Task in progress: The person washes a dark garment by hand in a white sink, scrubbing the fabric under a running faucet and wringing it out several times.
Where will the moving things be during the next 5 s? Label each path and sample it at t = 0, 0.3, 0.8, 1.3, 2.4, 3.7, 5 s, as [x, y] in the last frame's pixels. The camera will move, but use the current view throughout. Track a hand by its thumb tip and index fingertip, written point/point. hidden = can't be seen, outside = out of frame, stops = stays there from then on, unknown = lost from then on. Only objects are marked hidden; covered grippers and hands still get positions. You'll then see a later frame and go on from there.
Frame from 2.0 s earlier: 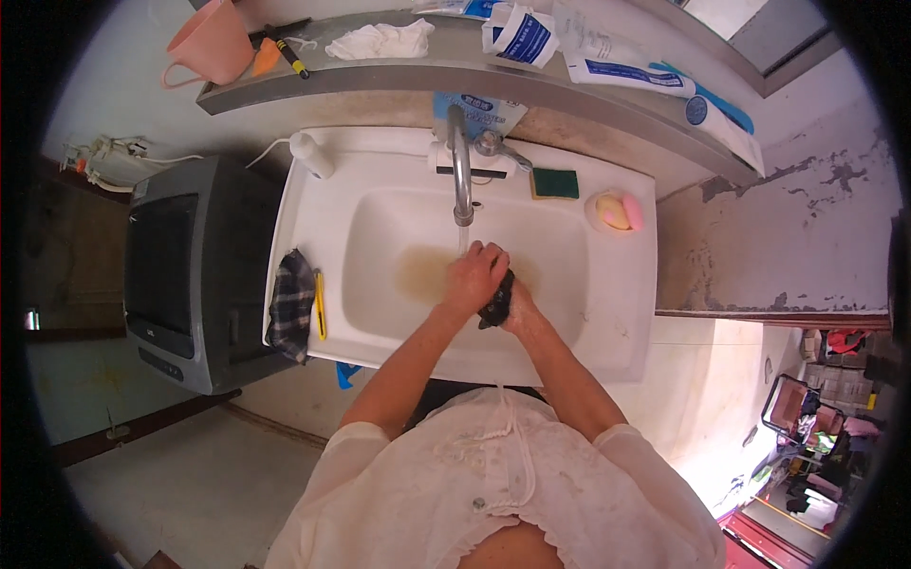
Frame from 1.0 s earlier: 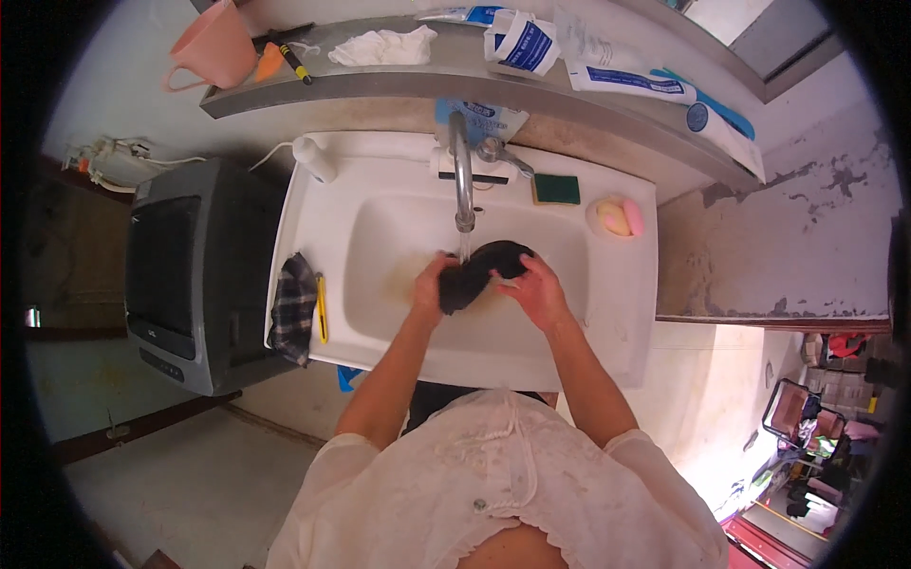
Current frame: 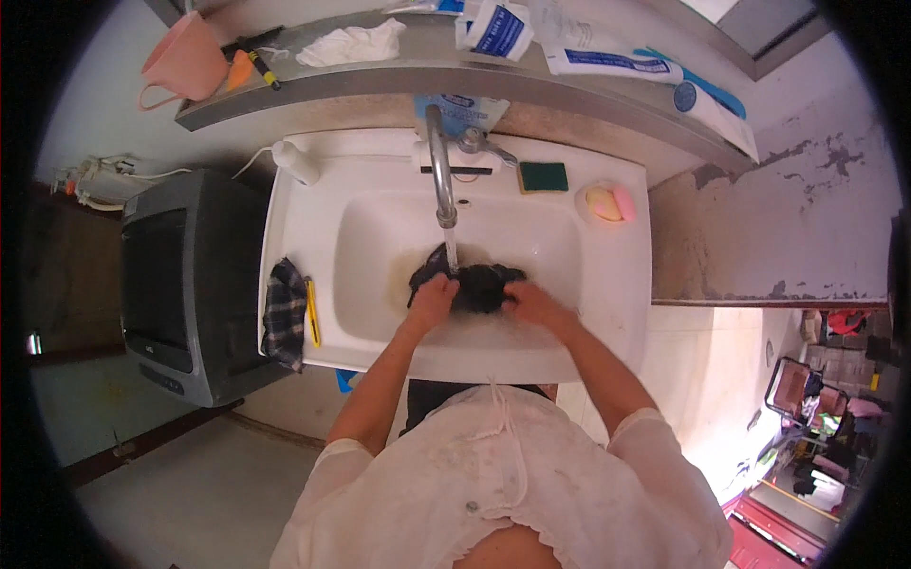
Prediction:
black garment: [471, 282] [512, 255] [478, 303] [402, 278] [462, 311] [490, 282] [437, 278]
left hand: [456, 285]/[446, 290] [485, 257]/[476, 267] [450, 313]/[436, 314] [361, 312]/[361, 306] [410, 316]/[405, 310] [481, 253]/[483, 253] [409, 263]/[406, 259]
right hand: [507, 306]/[507, 295] [574, 259]/[567, 253] [490, 342]/[490, 334] [435, 303]/[436, 296] [494, 347]/[494, 334] [513, 274]/[502, 272] [457, 281]/[453, 285]

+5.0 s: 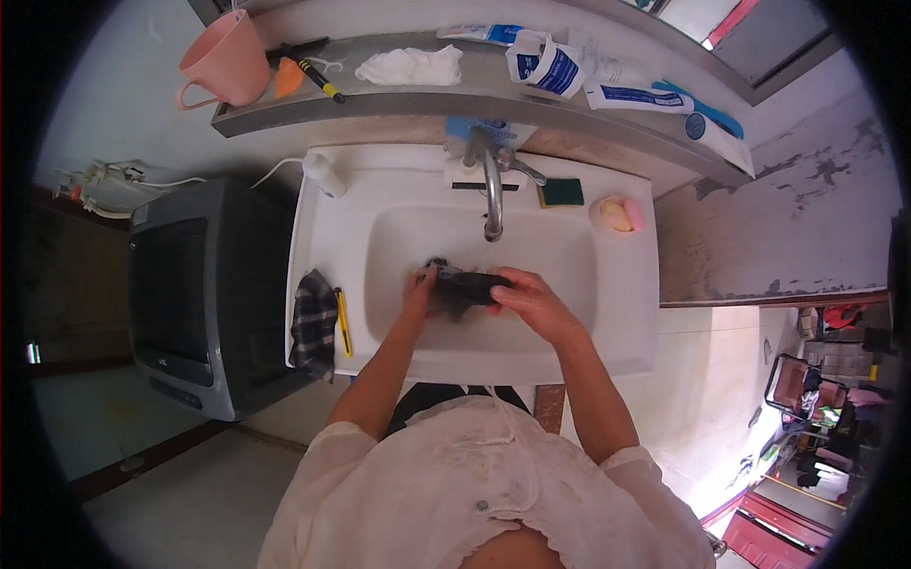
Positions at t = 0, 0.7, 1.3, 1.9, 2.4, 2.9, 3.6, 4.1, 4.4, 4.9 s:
black garment: [465, 287] [509, 297] [492, 272] [496, 281] [497, 295] [456, 267] [524, 290] [481, 270] [464, 278] [498, 296]
left hand: [433, 274]/[428, 270] [515, 268]/[504, 270] [422, 283]/[411, 265] [452, 253]/[473, 259] [489, 268]/[481, 263] [416, 283]/[411, 271] [524, 276]/[517, 272] [438, 266]/[431, 256] [481, 299]/[489, 277] [460, 285]/[457, 272]
right hand: [495, 289]/[489, 293] [510, 271]/[492, 265] [500, 295]/[509, 281] [546, 269]/[527, 269] [509, 271]/[495, 268] [495, 286]/[506, 272] [550, 284]/[535, 283] [533, 255]/[524, 254] [475, 308]/[478, 295] [555, 317]/[551, 303]

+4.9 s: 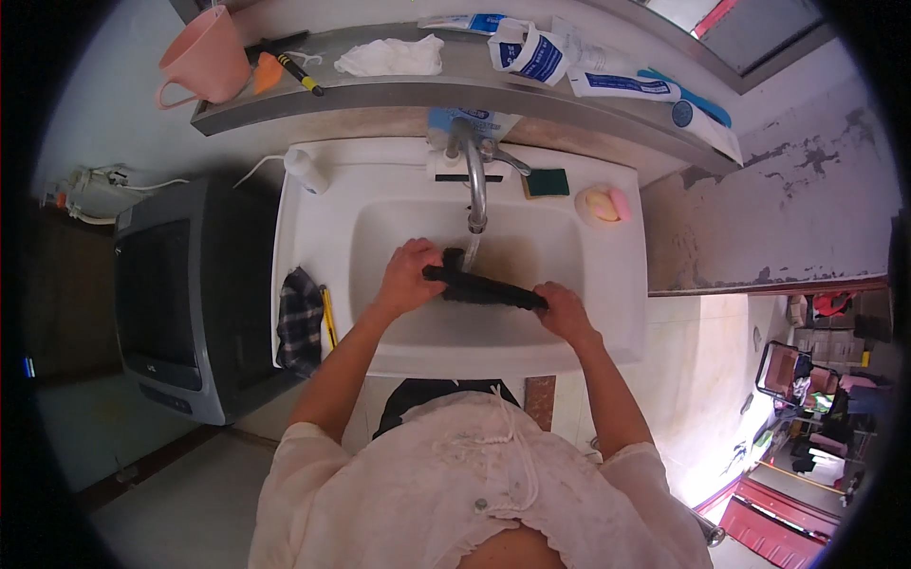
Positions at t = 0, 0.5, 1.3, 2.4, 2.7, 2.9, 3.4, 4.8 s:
black garment: [481, 289] [486, 249] [467, 252] [476, 270] [490, 286] [494, 286] [438, 272] [417, 329]
left hand: [442, 280]/[438, 267] [425, 266]/[414, 253] [409, 232]/[404, 227] [455, 267]/[456, 237] [498, 337]/[528, 315] [507, 302]/[511, 278] [406, 242]/[413, 243] [380, 305]/[390, 303]
right hand: [540, 308]/[535, 295] [544, 260]/[545, 244] [538, 241]/[540, 231] [516, 264]/[493, 269] [506, 254]/[483, 261] [498, 250]/[484, 258] [458, 240]/[452, 245] [469, 284]/[467, 277]

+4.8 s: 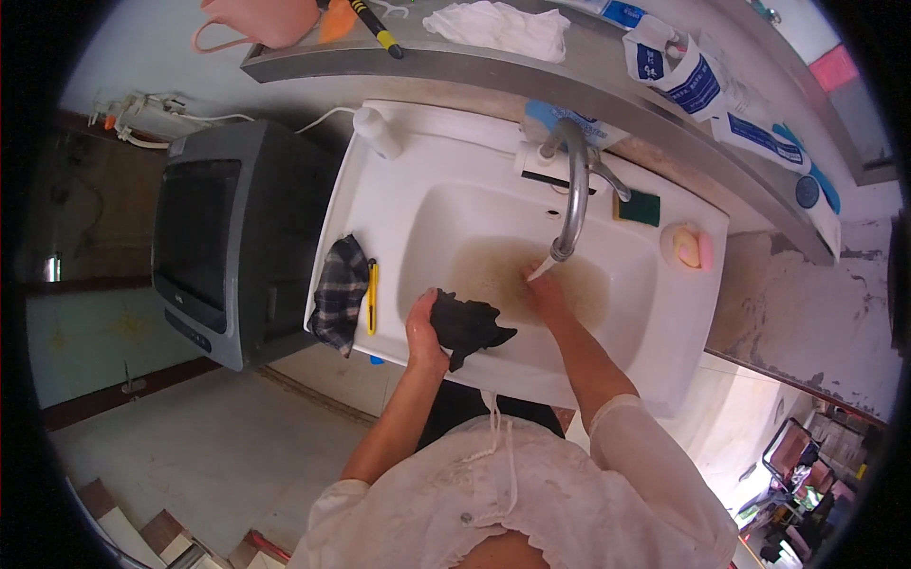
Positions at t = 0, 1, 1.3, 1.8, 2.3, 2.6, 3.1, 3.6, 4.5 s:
black garment: [465, 326] [491, 306] [543, 262] [531, 257] [560, 260] [558, 264] [554, 270] [564, 283] [561, 270]
left hand: [433, 292]/[444, 291] [468, 266]/[477, 266] [542, 254]/[542, 248] [524, 221]/[522, 226] [499, 248]/[498, 231] [549, 276]/[557, 246] [549, 272]/[555, 240] [555, 261]/[559, 249] [533, 251]/[534, 246]
right hand: [529, 283]/[530, 276] [532, 276]/[534, 262] [577, 251]/[546, 249] [561, 244]/[555, 233] [655, 258]/[650, 244] [571, 274]/[573, 249] [549, 278]/[553, 265] [458, 310]/[453, 295] [508, 257]/[509, 248]

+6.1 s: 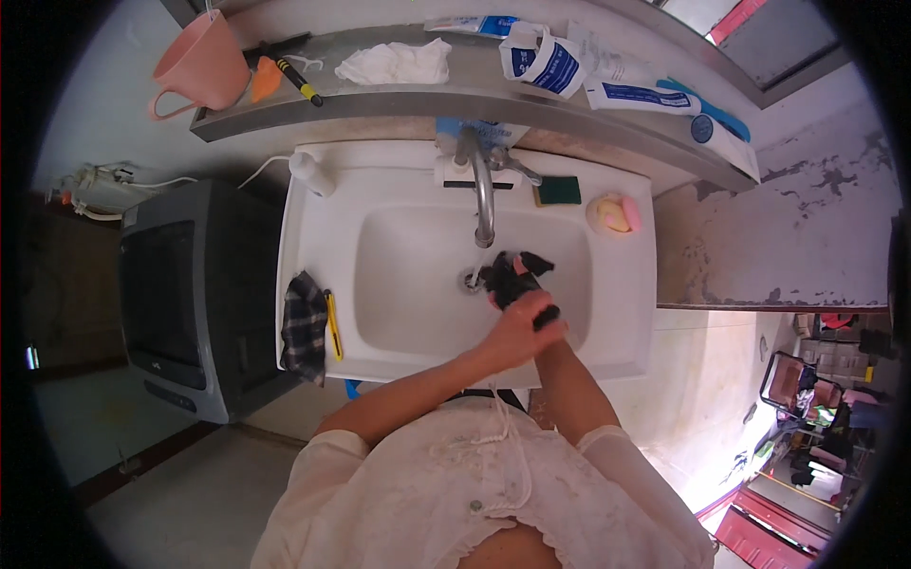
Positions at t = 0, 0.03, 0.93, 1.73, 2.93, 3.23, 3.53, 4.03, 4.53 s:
black garment: [515, 283] [517, 286] [489, 264] [455, 231] [490, 268] [437, 260] [462, 267] [514, 272] [471, 283]
left hand: [543, 304]/[539, 292] [551, 314]/[545, 300] [505, 263]/[492, 247] [491, 256]/[517, 258] [478, 260]/[472, 244] [395, 249]/[389, 230] [446, 281]/[436, 240] [525, 330]/[529, 301] [464, 244]/[477, 251]
right hand: [523, 258]/[502, 266] [518, 259]/[497, 267] [487, 226]/[472, 237] [480, 211]/[473, 214] [512, 280]/[513, 267] [515, 256]/[513, 250] [495, 263]/[482, 248] [521, 259]/[501, 257] [488, 250]/[473, 258]

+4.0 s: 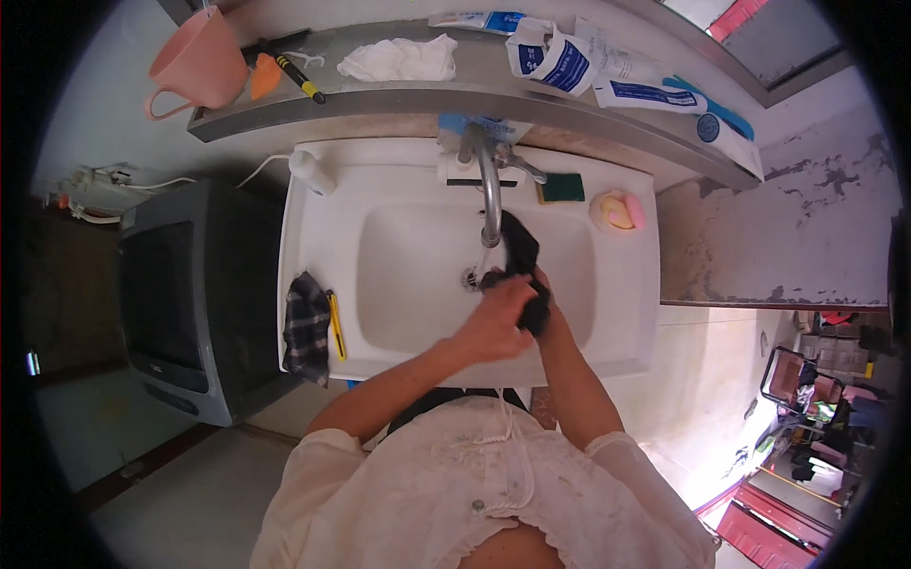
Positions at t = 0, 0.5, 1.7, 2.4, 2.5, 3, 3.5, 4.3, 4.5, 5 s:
black garment: [521, 270] [477, 281] [472, 262] [511, 288] [507, 278] [478, 297] [471, 301] [489, 267] [508, 273] [491, 272]
left hand: [532, 328]/[536, 299] [471, 242]/[484, 249] [445, 216]/[455, 226] [511, 299]/[510, 270] [504, 282]/[502, 266] [423, 280]/[420, 285] [418, 291]/[416, 281] [441, 257]/[457, 238] [498, 290]/[503, 262] [455, 266]/[443, 254]
right hand: [528, 258]/[507, 255] [495, 248]/[479, 256] [490, 249]/[495, 245] [523, 279]/[526, 257] [541, 265]/[545, 234] [536, 279]/[535, 273] [541, 298]/[542, 287] [551, 281]/[547, 262] [520, 280]/[513, 257] [551, 283]/[548, 265]

